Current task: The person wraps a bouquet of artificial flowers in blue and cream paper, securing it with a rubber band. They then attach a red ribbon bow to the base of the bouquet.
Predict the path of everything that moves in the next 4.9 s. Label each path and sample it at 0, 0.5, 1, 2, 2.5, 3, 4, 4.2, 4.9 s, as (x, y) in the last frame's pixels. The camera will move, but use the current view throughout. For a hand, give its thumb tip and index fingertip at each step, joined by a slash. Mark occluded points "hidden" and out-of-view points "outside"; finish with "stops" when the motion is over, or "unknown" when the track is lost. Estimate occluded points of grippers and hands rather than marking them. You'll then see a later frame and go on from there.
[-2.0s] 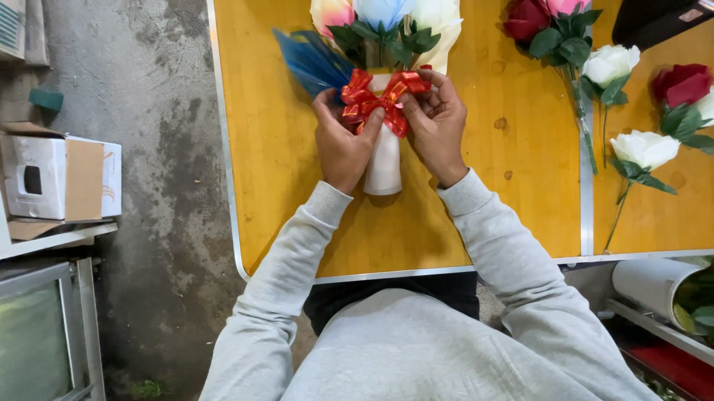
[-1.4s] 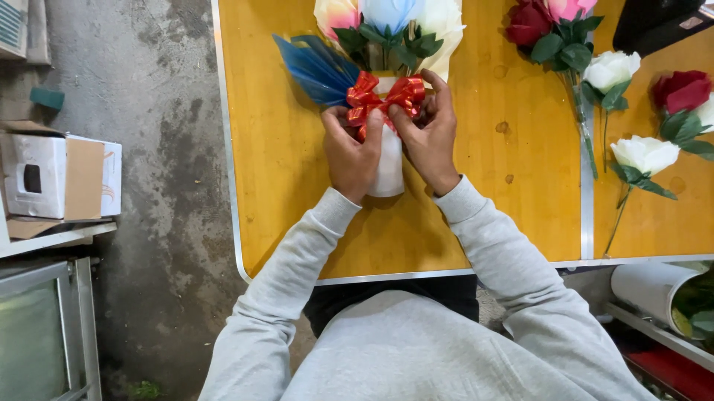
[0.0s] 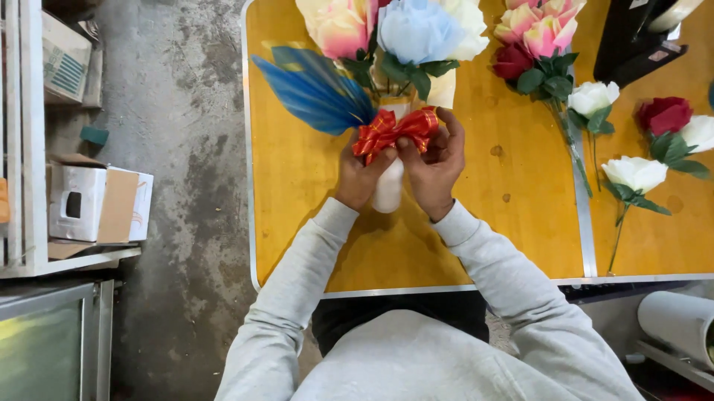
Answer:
paper-wrapped artificial flower bouquet: (397, 82) (403, 78) (396, 82) (389, 82) (394, 79) (374, 84) (384, 83) (382, 81) (372, 77)
red ribbon bow: (395, 131) (401, 129) (392, 134) (389, 129) (389, 129) (382, 133) (391, 134) (389, 135) (379, 129)
left hand: (397, 150)/(380, 131) (398, 170)/(386, 124) (389, 143)/(389, 132) (384, 138)/(386, 125) (384, 139)/(388, 128) (381, 136)/(386, 125) (391, 143)/(386, 130) (387, 139)/(382, 125) (381, 134)/(373, 118)
right hand: (400, 143)/(440, 113) (405, 137)/(442, 112) (396, 142)/(434, 114) (399, 136)/(429, 106) (398, 134)/(425, 101) (391, 139)/(417, 106) (402, 134)/(425, 106) (449, 119)/(440, 104) (400, 135)/(401, 139)

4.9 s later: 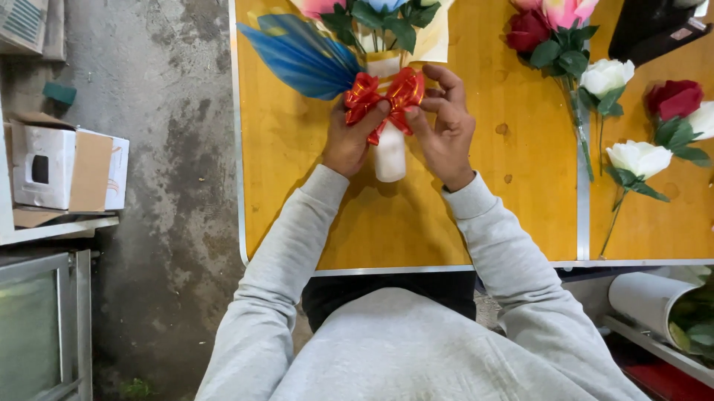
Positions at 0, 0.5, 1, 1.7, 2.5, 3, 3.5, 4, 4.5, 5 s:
paper-wrapped artificial flower bouquet: (379, 38) (392, 40) (398, 45) (394, 36) (395, 40) (396, 41) stops
red ribbon bow: (385, 98) (393, 98) (395, 103) (397, 96) (395, 102) (395, 102) (393, 102) (396, 99) stops
left hand: (386, 104)/(378, 85) (396, 108)/(386, 95) (398, 116)/(388, 101) (395, 104)/(387, 90) (394, 109)/(392, 97) (398, 115)/(384, 97) (402, 110)/(390, 90) (400, 110)/(384, 93) (396, 108)/(387, 89) (418, 139)/(397, 90)
right hand: (409, 106)/(409, 110) (405, 111)/(411, 89) (406, 131)/(396, 107) (406, 104)/(435, 71) (405, 108)/(438, 79) stops

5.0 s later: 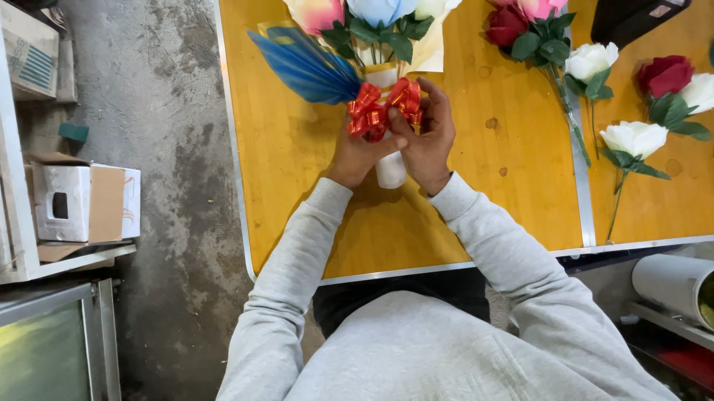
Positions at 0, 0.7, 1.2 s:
paper-wrapped artificial flower bouquet: (377, 48) (377, 47) (358, 28)
red ribbon bow: (384, 109) (381, 107) (369, 106)
left hand: (406, 142)/(381, 97) (386, 114)/(372, 100) (370, 109)/(361, 97)
right hand: (389, 111)/(419, 80) (391, 112)/(422, 80) outside

